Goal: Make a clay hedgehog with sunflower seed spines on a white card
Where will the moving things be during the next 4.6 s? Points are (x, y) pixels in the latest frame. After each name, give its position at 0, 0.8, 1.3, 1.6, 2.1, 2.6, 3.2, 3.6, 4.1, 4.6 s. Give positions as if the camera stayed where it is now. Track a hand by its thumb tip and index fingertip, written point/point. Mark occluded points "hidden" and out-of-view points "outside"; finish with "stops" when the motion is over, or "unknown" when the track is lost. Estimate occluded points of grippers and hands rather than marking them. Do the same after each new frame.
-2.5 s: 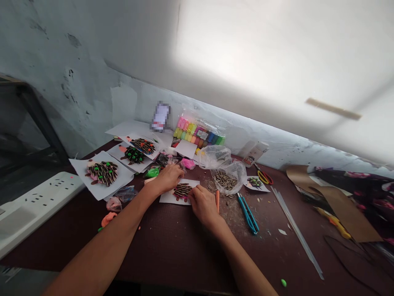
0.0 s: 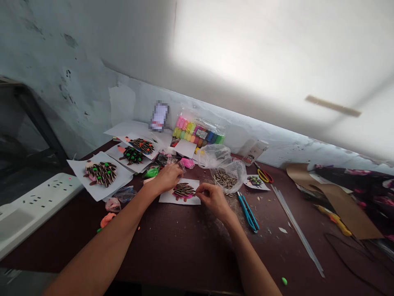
left hand: (176, 177)/(181, 179) (176, 177)/(180, 179) (177, 177)/(181, 179) (177, 177)/(181, 179) (177, 177)/(181, 179) (177, 178)/(181, 180) (175, 174)/(181, 179) (179, 173)/(185, 177) (183, 177)/(187, 181) (188, 178)/(187, 186)
right hand: (198, 194)/(195, 195) (196, 195)/(194, 197) (195, 193)/(195, 198) (196, 193)/(194, 199) (200, 193)/(197, 194) (206, 190)/(202, 192) (206, 191)/(201, 192) (206, 190)/(201, 192) (203, 187)/(199, 190) (202, 190)/(198, 191)

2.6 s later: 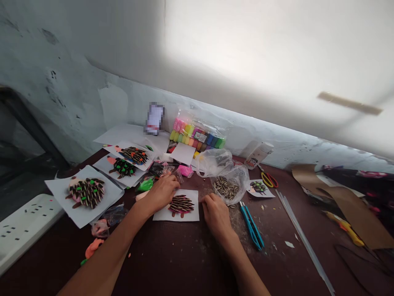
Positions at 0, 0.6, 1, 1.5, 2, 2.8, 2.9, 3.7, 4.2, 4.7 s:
left hand: (173, 190)/(178, 191) (171, 185)/(178, 190) (175, 185)/(182, 189) (179, 189)/(184, 193) (185, 191)/(185, 198) (185, 192)/(183, 199) (184, 192)/(183, 199) (176, 184)/(181, 186) (171, 190)/(176, 193) (175, 186)/(178, 189)
right hand: (205, 202)/(201, 204) (206, 203)/(200, 203) (205, 202)/(199, 203) (201, 200)/(197, 203) (200, 202)/(197, 204) (198, 205)/(196, 207) (198, 205)/(196, 207) (199, 202)/(196, 201) (200, 198)/(198, 188) (203, 194)/(199, 195)

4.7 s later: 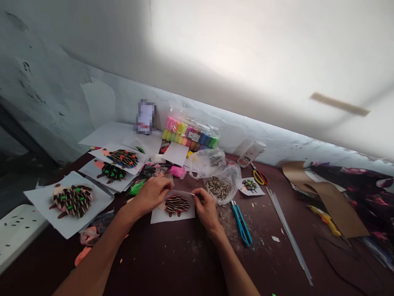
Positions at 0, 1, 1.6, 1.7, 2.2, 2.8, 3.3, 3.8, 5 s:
left hand: (167, 189)/(170, 191) (166, 186)/(174, 187) (162, 185)/(172, 188) (162, 185)/(172, 187) (159, 182)/(170, 180) (159, 178)/(164, 177) (165, 180)/(170, 180) (167, 189)/(172, 191) (155, 176)/(164, 173)
right hand: (195, 196)/(191, 196) (195, 196)/(191, 188) (194, 195)/(186, 186) (194, 194)/(186, 187) (195, 195)/(187, 188) (195, 195)/(187, 189) (195, 194)/(187, 189) (196, 194)/(189, 186) (197, 190)/(191, 187)

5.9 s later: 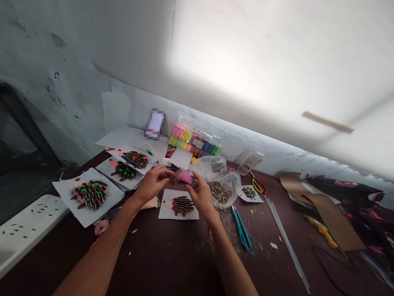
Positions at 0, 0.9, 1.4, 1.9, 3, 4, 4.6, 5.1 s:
small bag of green clay: hidden (156, 174) (155, 183) (186, 181) (177, 182) (182, 189) (183, 191) (180, 187)
left hand: (171, 177)/(176, 176) (150, 162)/(155, 162) (150, 163)/(155, 162) (173, 182)/(175, 183) (181, 181)/(180, 180) (184, 190)/(184, 187) (183, 189)/(185, 189) (182, 186)/(183, 180)
right hand: (189, 186)/(189, 175) (151, 185)/(155, 186) (162, 177)/(161, 178) (190, 178)/(194, 182) (190, 186)/(185, 179) (191, 185)/(190, 193) (188, 188)/(187, 191) (187, 194)/(187, 194)

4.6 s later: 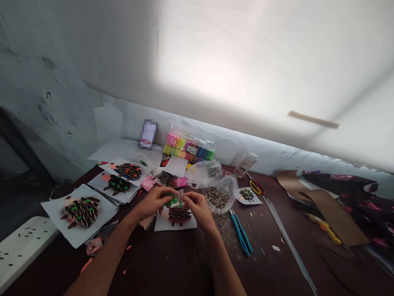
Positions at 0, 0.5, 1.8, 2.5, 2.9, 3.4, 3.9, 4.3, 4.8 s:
small bag of green clay: (174, 199) (172, 195) (173, 195) (172, 194) (171, 194) (164, 189) stops
left hand: (177, 197)/(179, 197) (176, 195)/(177, 188) (177, 197)/(176, 191) (178, 197)/(176, 193) (176, 196)/(173, 193) (171, 190)/(167, 187) stops

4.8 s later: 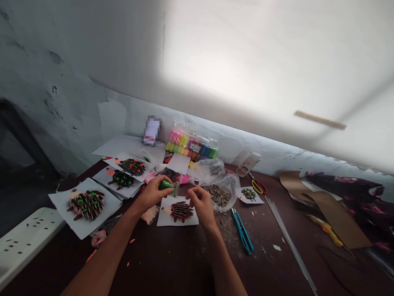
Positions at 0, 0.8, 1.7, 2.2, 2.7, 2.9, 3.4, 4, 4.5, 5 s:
small bag of green clay: (167, 186) (167, 185) (165, 189) (153, 215) (153, 215) (153, 215) (153, 215) (153, 215) (153, 215) (170, 189)
left hand: (176, 188)/(171, 185) (175, 188)/(170, 185) (176, 182)/(173, 186) (170, 195)/(174, 195) (172, 200)/(177, 201) (172, 200)/(178, 201) (171, 201)/(177, 201) (172, 201)/(177, 202) (174, 193)/(176, 196) (173, 183)/(175, 179)
right hand: (188, 190)/(187, 195) (188, 189)/(189, 199) (186, 197)/(184, 201) (186, 202)/(182, 199) (182, 203)/(179, 203) (181, 203)/(178, 203) (180, 203)/(176, 203) (183, 206)/(176, 203) (185, 205)/(178, 202) (186, 195)/(183, 198)

